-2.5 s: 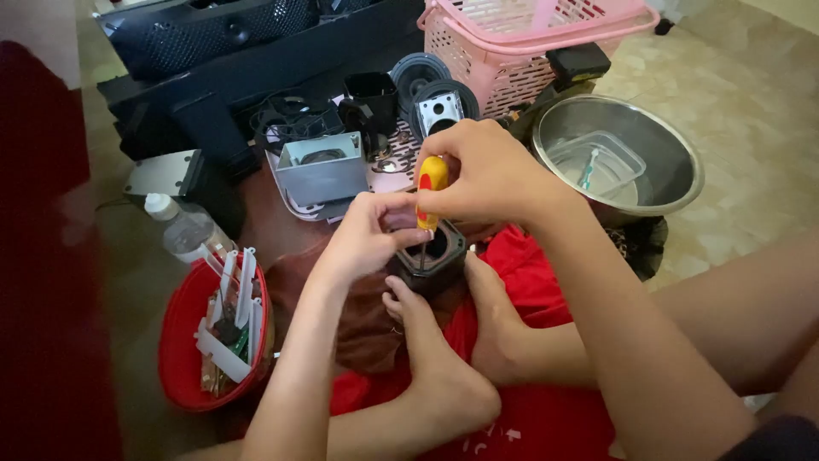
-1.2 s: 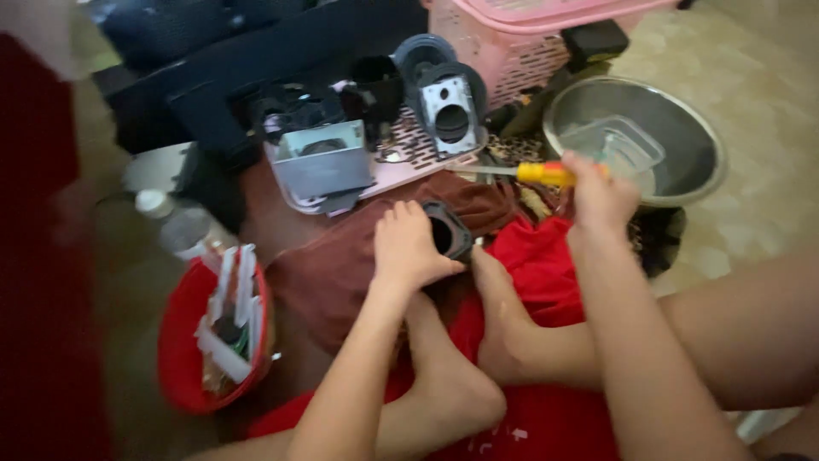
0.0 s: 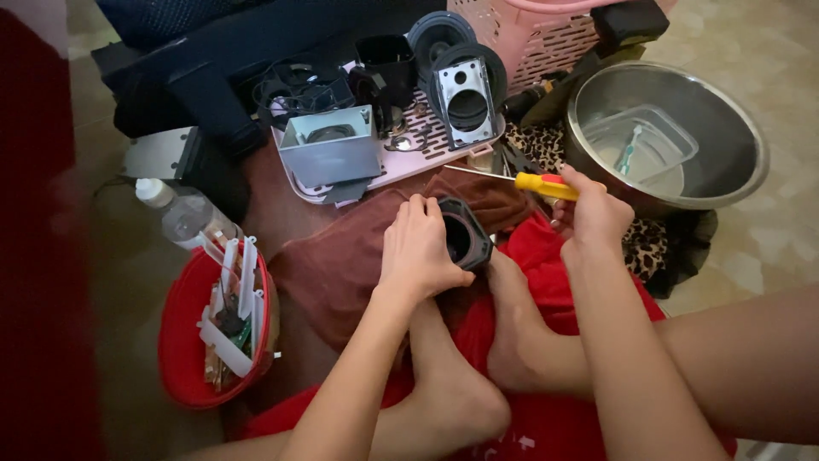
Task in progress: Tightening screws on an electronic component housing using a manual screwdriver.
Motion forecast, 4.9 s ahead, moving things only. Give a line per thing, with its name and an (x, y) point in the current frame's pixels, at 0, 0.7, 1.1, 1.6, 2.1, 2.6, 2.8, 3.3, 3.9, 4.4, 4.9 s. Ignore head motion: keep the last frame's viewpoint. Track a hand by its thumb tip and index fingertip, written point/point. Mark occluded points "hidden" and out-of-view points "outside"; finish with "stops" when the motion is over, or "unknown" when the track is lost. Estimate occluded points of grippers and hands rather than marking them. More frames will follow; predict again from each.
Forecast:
yellow and red screwdriver: (527, 182) (520, 184) (511, 196) (452, 228) (439, 216) (437, 225) (430, 226) (435, 234) (425, 251) (430, 240) (495, 153)
black square speaker housing: (461, 236) (448, 241) (448, 239) (441, 250) (439, 252) (437, 253) (436, 254) (438, 255) (431, 259) (431, 278) (431, 278)
left hand: (471, 284)/(431, 210) (446, 288)/(411, 210) (458, 284)/(414, 201) (445, 294)/(405, 214) (444, 295)/(404, 214) (443, 291)/(402, 212) (443, 293)/(400, 214) (444, 292)/(401, 213) (442, 304)/(399, 219) (435, 264)/(447, 229) (348, 248)/(367, 230)
right hand: (567, 165)/(578, 186) (561, 161)/(576, 183) (540, 141)/(559, 163) (432, 189)/(469, 188) (420, 159)/(445, 155) (414, 176)/(439, 176) (407, 191)/(431, 170) (426, 179)/(460, 176) (408, 236)/(427, 223) (454, 261)/(435, 240) (556, 91)/(561, 101)

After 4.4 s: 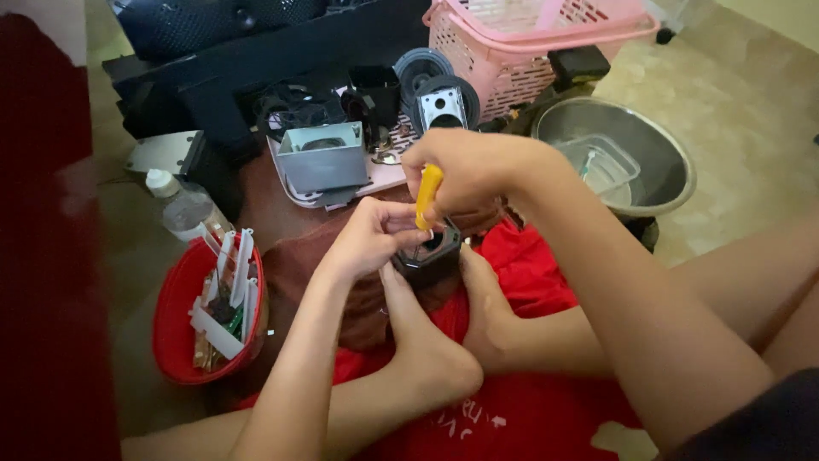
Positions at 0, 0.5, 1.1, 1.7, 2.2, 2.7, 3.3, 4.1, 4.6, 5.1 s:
yellow and red screwdriver: (426, 211) (478, 140) (482, 190) (478, 197) (469, 207) (479, 208) (462, 205) (420, 209) (428, 165) (425, 208)
left hand: (427, 239)/(437, 211) (357, 219)/(372, 208) (398, 216)/(388, 198) (384, 217)/(379, 209) (368, 237)/(383, 259) (377, 252)/(384, 275) (369, 273)/(376, 287) (432, 232)/(417, 251) (410, 241)/(407, 263) (447, 230)/(438, 208)
right hand: (447, 218)/(433, 202) (521, 94)/(525, 103) (517, 159)/(514, 185) (511, 163)/(514, 187) (496, 169)/(503, 187) (520, 139)/(522, 168) (478, 124)/(480, 169) (390, 150)/(404, 191) (410, 128)/(405, 179) (398, 139)/(435, 178)

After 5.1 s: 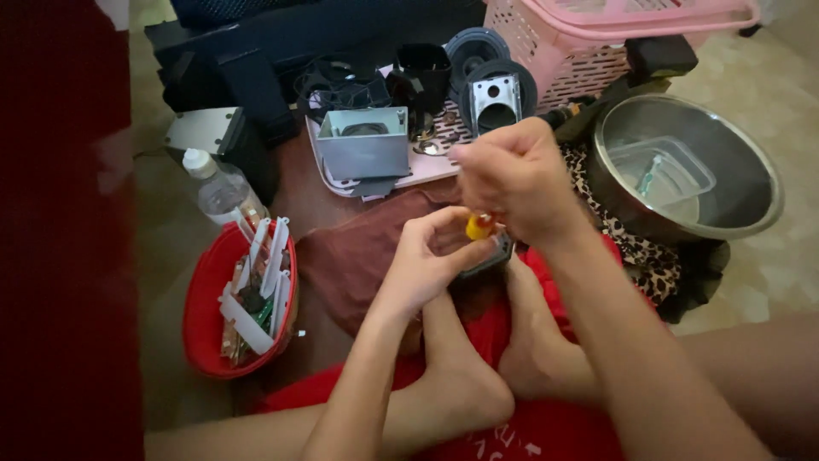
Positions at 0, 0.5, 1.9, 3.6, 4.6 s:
left hand: (500, 249)/(491, 222) (515, 255)/(506, 232) (514, 239)/(498, 253) (430, 243)/(446, 223) (464, 190)/(457, 183)
right hand: (458, 149)/(500, 199) (442, 229)/(508, 224) (425, 206)/(498, 197) (422, 130)/(438, 150) (404, 182)/(467, 182)

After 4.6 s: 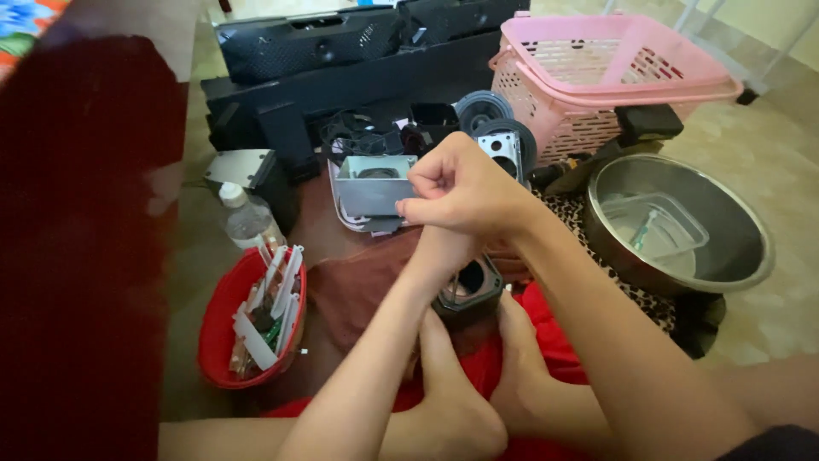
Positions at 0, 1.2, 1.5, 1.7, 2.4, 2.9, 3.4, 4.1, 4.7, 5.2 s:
yellow and red screwdriver: hidden hidden hidden (465, 227) hidden hidden (463, 238) (485, 258) (467, 249) (453, 242)
left hand: (462, 225)/(456, 219) (509, 212)/(498, 214) (492, 207)/(486, 210) (484, 209)/(483, 217) (512, 213)/(497, 216) (509, 193)/(501, 202) (486, 234)/(483, 235) (500, 244)/(497, 248) (495, 241)/(489, 215) (469, 264)/(455, 253)
right hand: (405, 212)/(456, 214) (459, 161)/(465, 196) (448, 176)/(465, 206) (430, 176)/(464, 204) (446, 167)/(456, 188) (425, 180)/(458, 195) (425, 212)/(477, 202) (481, 244)/(519, 200) (462, 209)/(482, 212) (444, 235)/(436, 224)

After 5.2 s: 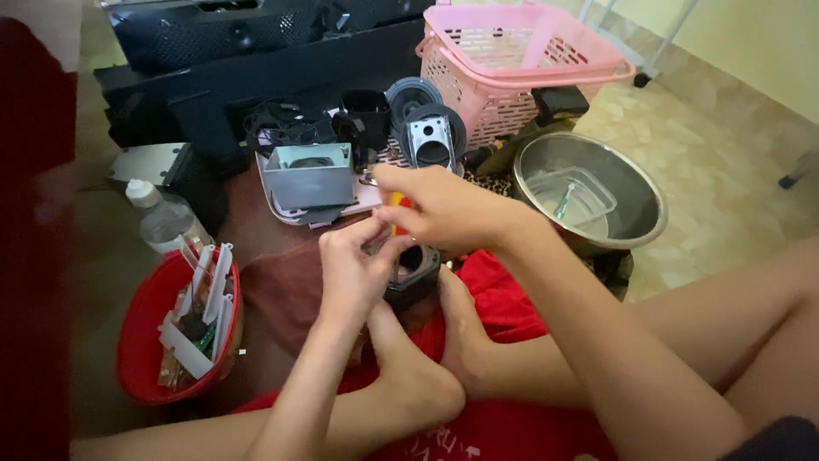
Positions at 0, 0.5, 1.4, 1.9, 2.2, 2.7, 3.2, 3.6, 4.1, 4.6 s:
yellow and red screwdriver: (401, 220) (411, 232) (399, 230) (411, 235) (405, 234) (397, 218) (493, 213) (488, 251) stops
black square speaker housing: (413, 271) (413, 271) (413, 271) (413, 271) (413, 271) (413, 271) (413, 271) (412, 235) (423, 225) (427, 227)
left hand: (418, 242)/(404, 233) (425, 245)/(407, 217) (421, 257)/(410, 238) (412, 266)/(408, 226) (416, 259)/(408, 226) (421, 239)/(407, 207) (429, 308)/(363, 245) (442, 290)/(383, 231) (447, 283)/(392, 227) (448, 285)/(392, 228)
right hand: (391, 213)/(382, 203) (402, 197)/(428, 200) (381, 228)/(395, 224) (419, 229)/(407, 226) (383, 213)/(419, 195) (377, 215)/(387, 195) (526, 183)/(533, 201) (522, 248)/(504, 264) (523, 242)/(505, 258) (526, 242)/(507, 258)

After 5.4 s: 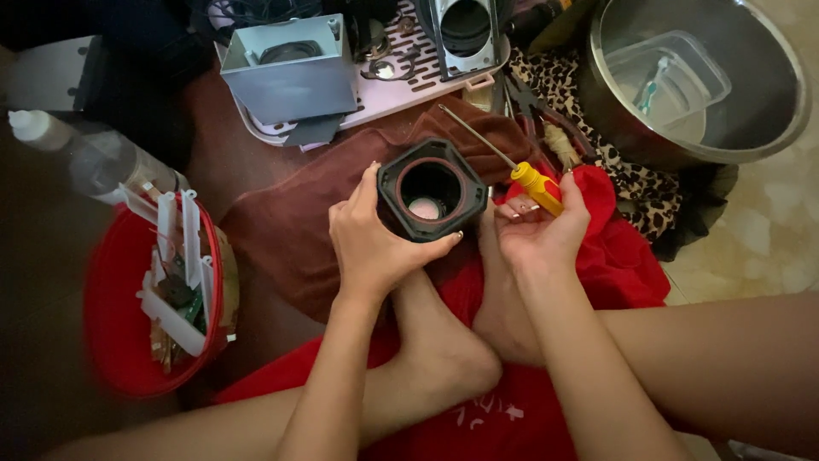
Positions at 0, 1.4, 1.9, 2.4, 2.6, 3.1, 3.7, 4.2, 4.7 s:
yellow and red screwdriver: (523, 174) (519, 169) (565, 145) (534, 169) (525, 170) (497, 180) (490, 174) (478, 169) (500, 178)
black square speaker housing: (431, 192) (442, 189) (432, 196) (431, 199) (431, 200) (430, 203) (391, 207) stops
left hand: (460, 236)/(385, 163) (468, 235)/(408, 147) (418, 247)/(426, 143) (421, 250)/(424, 146) (428, 254)/(423, 149) (429, 255)/(421, 150) (474, 226)/(479, 150) (478, 199)/(482, 189) (497, 208)/(495, 197)
right hand: (576, 169)/(547, 192) (574, 159)/(545, 180) (636, 52)/(626, 80) (578, 78)/(566, 138) (567, 73)/(559, 142) (520, 83)/(521, 151) (482, 108)/(493, 137) (471, 83)/(495, 99) (548, 21)/(532, 110)

